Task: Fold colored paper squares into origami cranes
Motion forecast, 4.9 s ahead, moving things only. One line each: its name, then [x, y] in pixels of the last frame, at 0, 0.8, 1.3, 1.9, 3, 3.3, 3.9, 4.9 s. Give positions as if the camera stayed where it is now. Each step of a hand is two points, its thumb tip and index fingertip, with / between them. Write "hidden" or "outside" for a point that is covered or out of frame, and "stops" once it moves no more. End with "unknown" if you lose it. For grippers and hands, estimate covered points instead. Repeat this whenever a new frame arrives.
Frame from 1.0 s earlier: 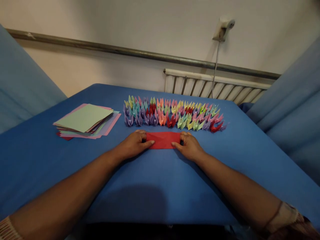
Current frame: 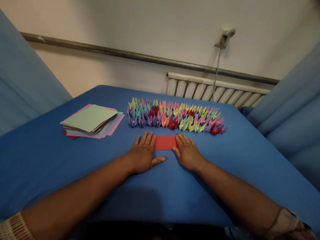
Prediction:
red origami paper: [166, 143] [166, 145] [166, 146] [166, 135] [164, 138] [168, 141] [168, 143] [163, 145]
left hand: [166, 158]/[156, 137] [160, 148]/[161, 135] [159, 147]/[161, 135] [159, 136]/[159, 131] [161, 139]/[160, 142] [163, 143]/[162, 141] [163, 143]/[159, 141] [161, 138]/[159, 133]
right hand: [173, 148]/[176, 136] [170, 148]/[176, 138] [170, 152]/[175, 142] [174, 138]/[177, 138] [166, 146]/[166, 148] [167, 144]/[166, 149] [165, 152]/[160, 147] [167, 142]/[167, 143]

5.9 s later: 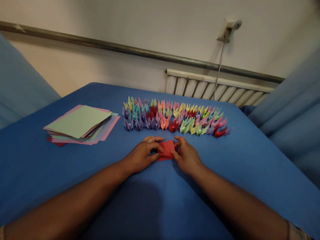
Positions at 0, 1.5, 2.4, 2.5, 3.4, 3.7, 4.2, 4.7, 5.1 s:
red origami paper: [167, 149] [168, 151] [165, 154] [165, 154] [165, 156] [164, 153] [168, 153] [166, 150] [163, 151]
left hand: [159, 155]/[164, 154] [165, 157]/[168, 156] [163, 164]/[162, 161] [163, 163]/[161, 161] [164, 161]/[164, 162] [160, 153]/[162, 154] [164, 161]/[167, 162] [167, 166]/[166, 158] [161, 159]/[162, 160]
right hand: [172, 151]/[172, 140] [172, 148]/[168, 145] [172, 159]/[167, 158] [170, 158]/[167, 158] [168, 155]/[163, 151] [169, 160]/[168, 158] [178, 159]/[166, 152] [170, 157]/[166, 154] [162, 169]/[165, 161]

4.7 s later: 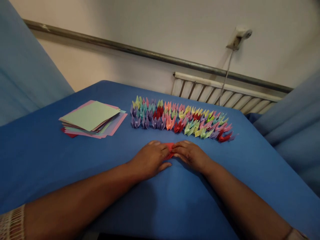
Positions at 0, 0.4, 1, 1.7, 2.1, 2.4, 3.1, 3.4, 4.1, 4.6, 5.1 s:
red origami paper: [170, 149] [168, 150] [168, 150] [168, 150] [168, 149] [168, 148] [167, 149] [169, 148] [173, 143] [170, 150] [180, 157]
left hand: [171, 165]/[170, 158] [165, 158]/[166, 158] [166, 162]/[168, 158] [164, 152]/[162, 154] [164, 155]/[169, 156] [166, 160]/[170, 159] [168, 152]/[166, 139] [168, 152]/[166, 144] [177, 144]/[174, 143] [177, 145]/[171, 145] [182, 158]/[176, 152]
right hand: [173, 157]/[170, 153] [166, 167]/[168, 160] [171, 159]/[169, 157] [173, 155]/[173, 156] [174, 160]/[168, 156] [177, 164]/[168, 156] [172, 159]/[170, 158] [171, 157]/[171, 156] [178, 143]/[179, 148] [176, 148]/[177, 152] [178, 146]/[181, 150]

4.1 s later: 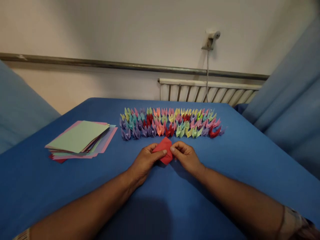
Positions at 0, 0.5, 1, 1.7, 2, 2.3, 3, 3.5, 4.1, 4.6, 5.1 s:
red origami paper: [165, 150] [163, 157] [173, 162] [167, 148] [166, 147] [168, 149] [169, 150] [167, 143] [167, 143] [168, 146] [168, 151]
left hand: [168, 150]/[166, 150] [169, 151]/[163, 153] [175, 164]/[170, 158] [171, 153]/[167, 148] [164, 144]/[166, 147] [169, 151]/[168, 152] [163, 149]/[168, 142] [166, 148]/[165, 140] [167, 149]/[165, 141] [167, 150]/[167, 144] [167, 156]/[168, 145]
right hand: [170, 149]/[172, 154] [168, 155]/[171, 158] [170, 152]/[174, 155] [170, 150]/[173, 153] [169, 151]/[172, 152] [171, 148]/[171, 153] [174, 144]/[173, 154] [172, 150]/[170, 151] [172, 150]/[171, 152] [171, 148]/[170, 151] [168, 152]/[168, 150]

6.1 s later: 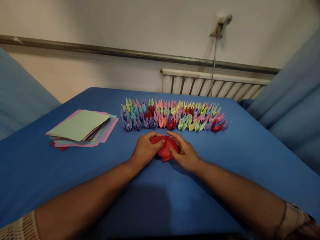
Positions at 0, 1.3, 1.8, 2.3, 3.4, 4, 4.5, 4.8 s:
red origami paper: [166, 147] [165, 144] [168, 154] [167, 146] [168, 143] [170, 149] [166, 150] [166, 151]
left hand: [165, 141]/[164, 139] [164, 136]/[161, 136] [169, 142]/[168, 144] [158, 129]/[165, 133] [165, 141]/[166, 136] [169, 145]/[170, 144] [171, 144]/[166, 137] [172, 146]/[168, 139]
right hand: [170, 151]/[167, 132] [172, 145]/[170, 142] [169, 144]/[172, 145] [173, 140]/[177, 142] [170, 141]/[171, 148] [172, 140]/[173, 154] [172, 143]/[172, 150] [173, 138]/[175, 146]

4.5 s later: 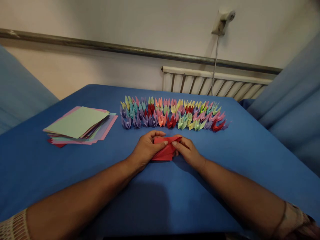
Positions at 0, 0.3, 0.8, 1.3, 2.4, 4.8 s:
red origami paper: [165, 149] [165, 150] [167, 147] [165, 145] [166, 148] [171, 143]
right hand: [171, 142]/[171, 148] [172, 137]/[174, 144] [177, 131]/[178, 142] [185, 126]/[179, 136] [170, 139]/[173, 141] unknown

